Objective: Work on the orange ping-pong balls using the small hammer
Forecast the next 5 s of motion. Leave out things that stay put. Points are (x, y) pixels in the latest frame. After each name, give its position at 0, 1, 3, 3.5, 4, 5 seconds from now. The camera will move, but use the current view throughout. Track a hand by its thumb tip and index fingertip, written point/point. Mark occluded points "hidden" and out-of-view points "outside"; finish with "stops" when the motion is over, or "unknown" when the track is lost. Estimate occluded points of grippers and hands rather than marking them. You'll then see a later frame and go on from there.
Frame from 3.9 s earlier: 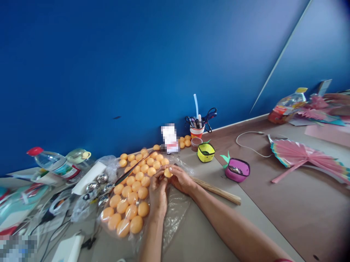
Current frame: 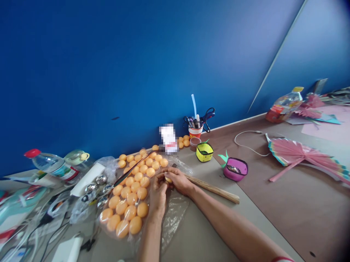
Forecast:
right hand: (163, 173)/(158, 175) (165, 173)/(162, 174) (167, 177)/(162, 175) (167, 180)/(161, 176) (168, 179)/(162, 175) (169, 165)/(158, 171)

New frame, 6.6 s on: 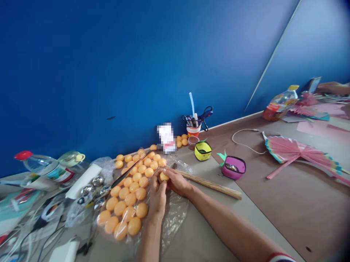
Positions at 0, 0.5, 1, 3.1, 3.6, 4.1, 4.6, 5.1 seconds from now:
right hand: (161, 170)/(162, 175) (161, 170)/(160, 174) (161, 169)/(160, 173) (166, 160)/(158, 172) (161, 168)/(159, 177) (159, 172)/(158, 179) (159, 175)/(156, 176) (162, 171)/(158, 172)

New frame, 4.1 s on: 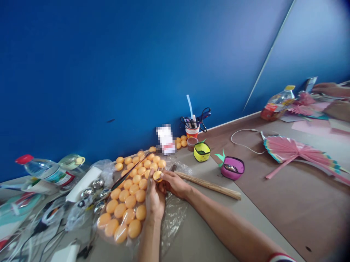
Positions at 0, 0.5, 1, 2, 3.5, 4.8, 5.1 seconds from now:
right hand: (159, 174)/(158, 181) (159, 177)/(156, 178) (161, 173)/(158, 174) (161, 175)/(161, 172) (162, 172)/(160, 171) (162, 171)/(160, 170) (162, 171)/(158, 169)

